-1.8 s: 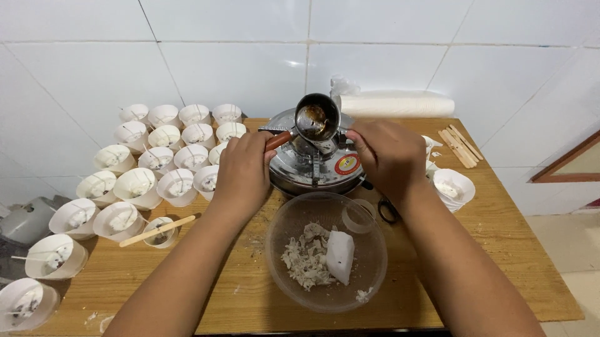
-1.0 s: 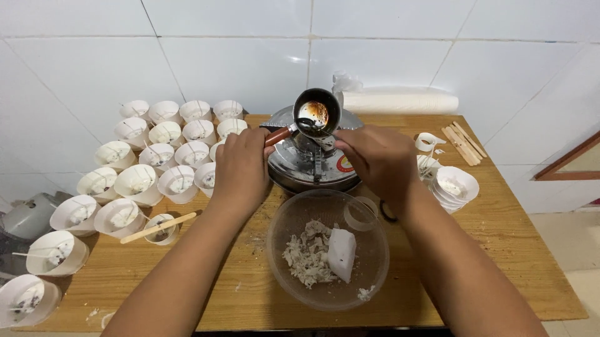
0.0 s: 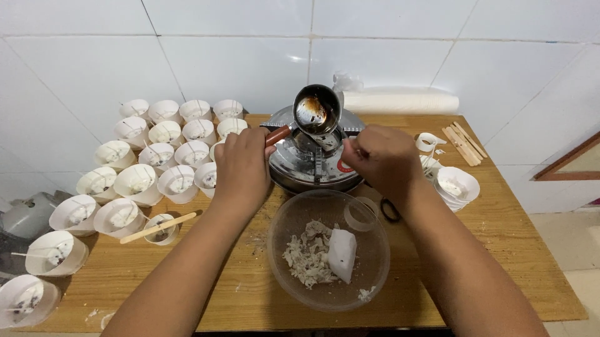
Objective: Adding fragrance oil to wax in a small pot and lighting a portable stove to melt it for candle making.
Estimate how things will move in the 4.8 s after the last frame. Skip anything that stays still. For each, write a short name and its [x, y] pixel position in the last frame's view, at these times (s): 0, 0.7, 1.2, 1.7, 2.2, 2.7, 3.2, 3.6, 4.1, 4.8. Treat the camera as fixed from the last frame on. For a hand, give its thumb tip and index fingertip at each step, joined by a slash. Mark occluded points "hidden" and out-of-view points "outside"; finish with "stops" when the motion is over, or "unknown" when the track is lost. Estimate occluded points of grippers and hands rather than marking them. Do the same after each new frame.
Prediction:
small steel pot with wooden handle: [317, 110] [322, 118] [321, 117] [321, 121] [316, 111] [298, 107] [285, 95] [288, 98] [289, 102] [302, 102]
metal spoon: [339, 129] [334, 129] [342, 126] [345, 116] [342, 122] [328, 108] [313, 101] [315, 106] [317, 108] [325, 109]
stove lever with black knob: [370, 182] [370, 182] [370, 182] [370, 182] [370, 182] [370, 182] [369, 181] [368, 182] [363, 187] [357, 188]
left hand: [274, 145]/[267, 138] [279, 150]/[273, 139] [278, 150]/[272, 140] [281, 150]/[273, 138] [281, 145]/[273, 136] [268, 136]/[267, 123] [254, 128]/[250, 113] [256, 130]/[253, 117] [257, 132]/[255, 118] [265, 134]/[263, 113]
right hand: [348, 138]/[363, 155] [349, 131]/[343, 127] [365, 118]/[358, 117] [370, 117]/[360, 107] [364, 117]/[355, 132] [358, 137]/[372, 115] [364, 186]/[361, 125] [365, 178]/[367, 114] [369, 178]/[364, 118] [464, 101]/[471, 80]

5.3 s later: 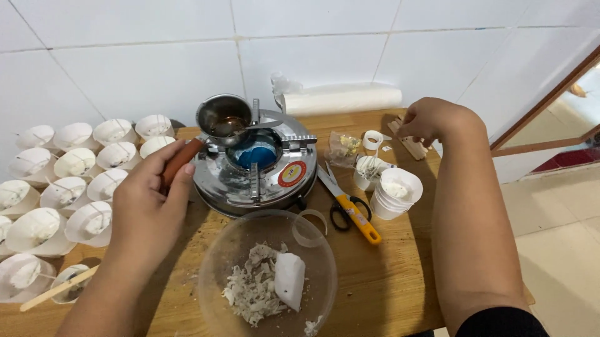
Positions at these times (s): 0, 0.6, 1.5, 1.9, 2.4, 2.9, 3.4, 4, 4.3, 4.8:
small steel pot with wooden handle: [224, 119] [222, 118] [195, 109] [171, 105] [221, 126] [228, 130] stops
metal spoon: [252, 127] [249, 126] [223, 114] [201, 107] [247, 138] [251, 143] stops
stack of white paper cups: [396, 194] [396, 194] [396, 194] [396, 194] [396, 194] [397, 196] [428, 179] [393, 197] [383, 197] [383, 197]
left hand: [187, 168]/[184, 142] [182, 166]/[181, 144] [154, 158]/[152, 136] [125, 151]/[123, 132] [174, 167]/[174, 146] [182, 166]/[182, 149] stops
right hand: [396, 136]/[408, 137] [373, 133]/[392, 141] [368, 143]/[375, 148] [321, 159]/[327, 150] [373, 151]/[378, 137] [388, 196]/[399, 162] [417, 172]/[441, 169] [373, 192]/[406, 170] [409, 163]/[404, 165] [391, 161]/[381, 158]

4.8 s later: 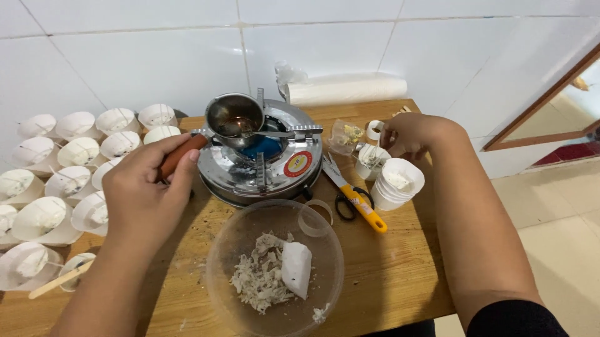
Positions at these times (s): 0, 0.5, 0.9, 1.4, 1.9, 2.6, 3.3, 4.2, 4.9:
small steel pot with wooden handle: [234, 119] [228, 113] [208, 106] [195, 96] [218, 107] [224, 108] [220, 107] [216, 103] [208, 101]
metal spoon: [260, 133] [252, 126] [234, 119] [228, 104] [246, 118] [251, 117] [247, 116] [243, 113] [237, 111]
white and green lighter: hidden [407, 123] [370, 88] [334, 52] [325, 75] [313, 103] [303, 103] [291, 106] [296, 97]
left hand: [192, 154]/[188, 135] [186, 151]/[183, 135] [171, 146]/[168, 126] [159, 140]/[156, 123] [180, 149]/[177, 129] [187, 146]/[181, 131] [185, 146]/[180, 129] [181, 143]/[174, 126] [179, 141]/[172, 125]
right hand: [395, 154]/[385, 151] [423, 140]/[425, 143] [373, 110]/[366, 122] [328, 72]/[341, 69] [324, 59]/[333, 94] [295, 119]/[325, 122] [290, 116]/[316, 116] [278, 120]/[299, 109] [284, 109]/[307, 111]

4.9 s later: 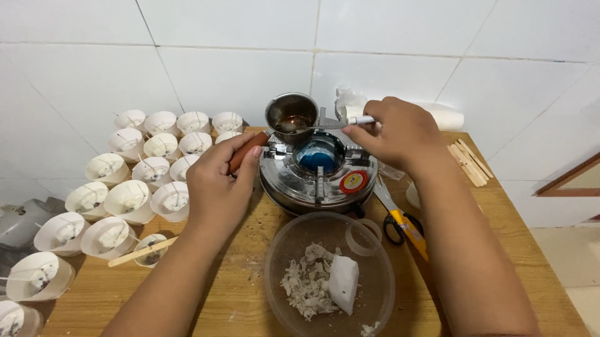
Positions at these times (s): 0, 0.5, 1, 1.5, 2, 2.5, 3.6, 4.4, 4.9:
small steel pot with wooden handle: [292, 116] [291, 118] [293, 120] [293, 120] [293, 120] [293, 119] [299, 117] [304, 123] [302, 124]
metal spoon: [315, 127] [314, 127] [316, 130] [316, 131] [316, 130] [316, 130] [323, 126] [327, 134] [326, 135]
white and green lighter: [361, 120] [348, 129] [348, 131] [346, 131] [346, 131] [349, 130] [491, 105] [449, 180] hidden
left hand: [261, 147]/[257, 133] [261, 147]/[257, 134] [263, 148]/[259, 135] [261, 149]/[257, 137] [261, 149]/[256, 135] [259, 148]/[256, 136] [259, 152]/[261, 133] [264, 155]/[269, 139] [266, 152]/[263, 136]
right hand: [350, 130]/[370, 134] [336, 134]/[357, 132] [336, 134]/[359, 129] [337, 136]/[357, 128] [340, 133]/[358, 127] [341, 132]/[358, 125] [513, 118]/[515, 119] [456, 149]/[477, 160] [362, 224]/[380, 219]

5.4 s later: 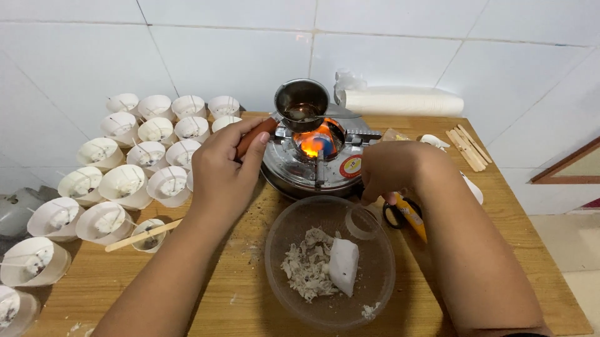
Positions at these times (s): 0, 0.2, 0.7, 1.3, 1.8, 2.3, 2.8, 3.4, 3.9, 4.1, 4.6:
small steel pot with wooden handle: [302, 104] [302, 104] [302, 104] [302, 104] [302, 105] [302, 105] [303, 106] [302, 105] [319, 113] [318, 119] [320, 120]
metal spoon: [327, 116] [327, 116] [327, 116] [327, 117] [327, 118] [326, 118] [328, 118] [327, 118] [342, 128] [339, 131] [336, 108]
stove lever with black knob: [361, 197] [361, 196] [365, 192] [369, 190] stops
left hand: [267, 133]/[264, 116] [266, 133]/[262, 118] [266, 132]/[263, 117] [267, 133]/[264, 118] [266, 134]/[263, 119] [266, 134]/[262, 119] [267, 135]/[263, 121] [266, 136]/[264, 120] [279, 150]/[282, 129] [278, 152]/[284, 133] [284, 154]/[284, 135]
right hand: [368, 205]/[371, 195] [367, 206]/[372, 196] [375, 206]/[380, 194] [380, 208]/[388, 201] [382, 201]/[385, 193] [380, 199]/[383, 191] [380, 200]/[386, 189] [381, 200]/[384, 193] [370, 151]/[386, 161] [350, 137]/[402, 148] [354, 101]/[349, 102]

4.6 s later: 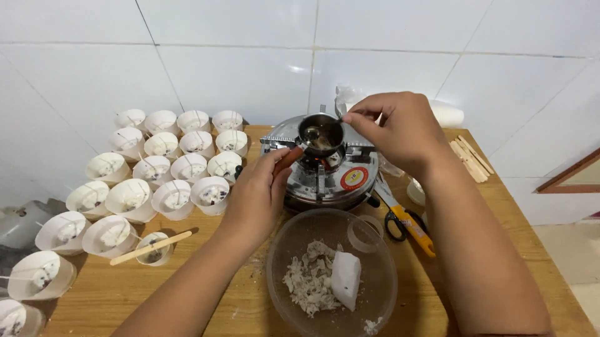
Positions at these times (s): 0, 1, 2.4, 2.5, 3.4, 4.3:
small steel pot with wooden handle: [321, 135] [315, 138] [317, 134] [318, 134] [316, 135] [309, 124]
left hand: [286, 168]/[286, 149] [282, 165]/[282, 150] [282, 168]/[287, 149] [281, 168]/[287, 149] [281, 168]/[287, 151] [268, 162]/[276, 143]
right hand: [353, 116]/[348, 117] [350, 109]/[340, 122] [353, 104]/[352, 111] [356, 103]/[357, 112] [363, 101]/[361, 119] [348, 123]/[342, 126]

